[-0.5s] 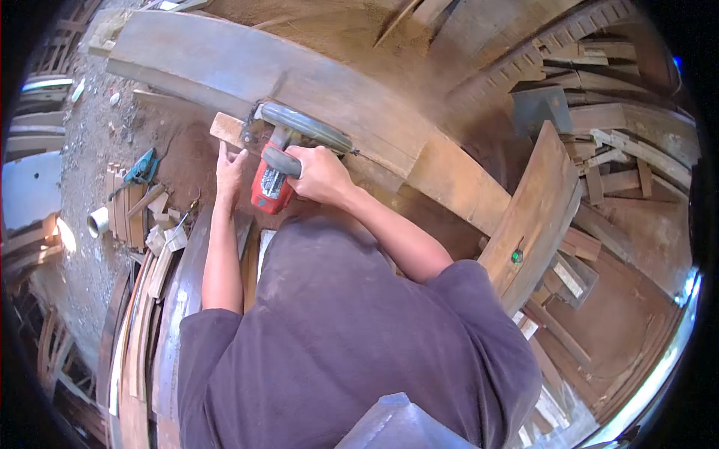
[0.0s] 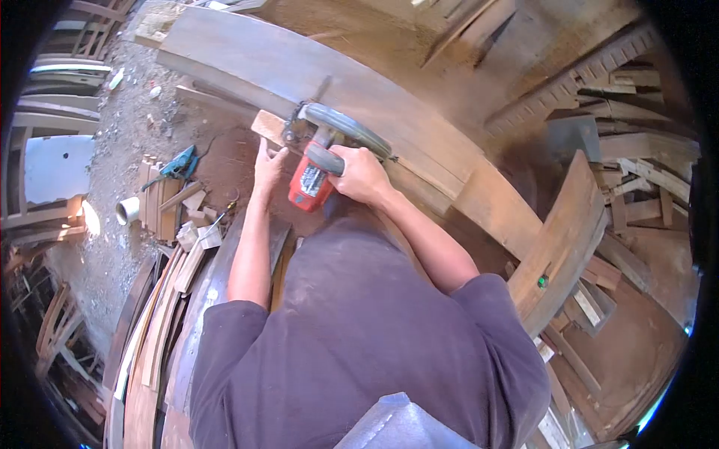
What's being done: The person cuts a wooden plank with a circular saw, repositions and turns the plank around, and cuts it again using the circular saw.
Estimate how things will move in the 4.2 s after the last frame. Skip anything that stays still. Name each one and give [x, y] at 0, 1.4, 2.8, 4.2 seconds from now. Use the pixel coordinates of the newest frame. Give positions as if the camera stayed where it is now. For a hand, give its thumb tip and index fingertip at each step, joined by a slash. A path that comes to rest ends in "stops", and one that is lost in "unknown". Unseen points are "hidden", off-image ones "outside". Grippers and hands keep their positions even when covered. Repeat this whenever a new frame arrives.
red and grey circular saw with wooden guide: [324, 149] [259, 115] [201, 89] [163, 78]
left hand: [287, 151]/[265, 135] [234, 123]/[216, 114] [187, 102]/[174, 99] [152, 89]/[150, 89]
right hand: [329, 174]/[326, 160] [253, 131]/[253, 119] [186, 100]/[188, 91] [140, 85]/[147, 78]

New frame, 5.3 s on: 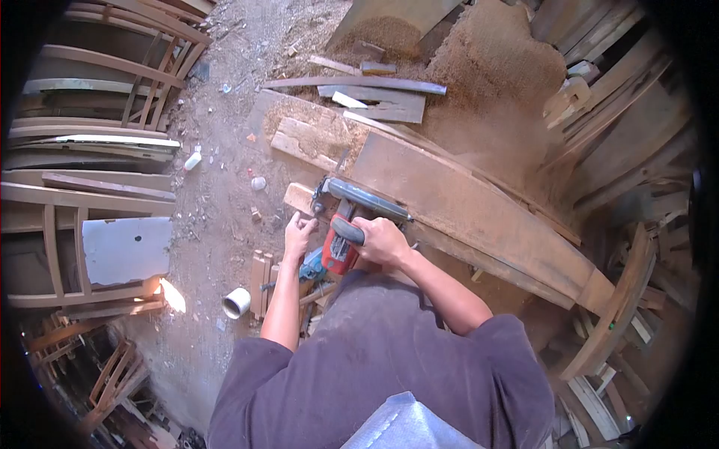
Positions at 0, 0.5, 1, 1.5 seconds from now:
red and grey circular saw with wooden guide: [348, 217] [243, 200] [306, 217] [555, 353]
left hand: [316, 219]/[306, 211] [205, 215]/[187, 205] [224, 217]/[197, 190] [447, 226]/[446, 201]
right hand: [355, 241]/[354, 230] [253, 232]/[247, 212] [333, 280]/[326, 253] [542, 367]/[549, 358]

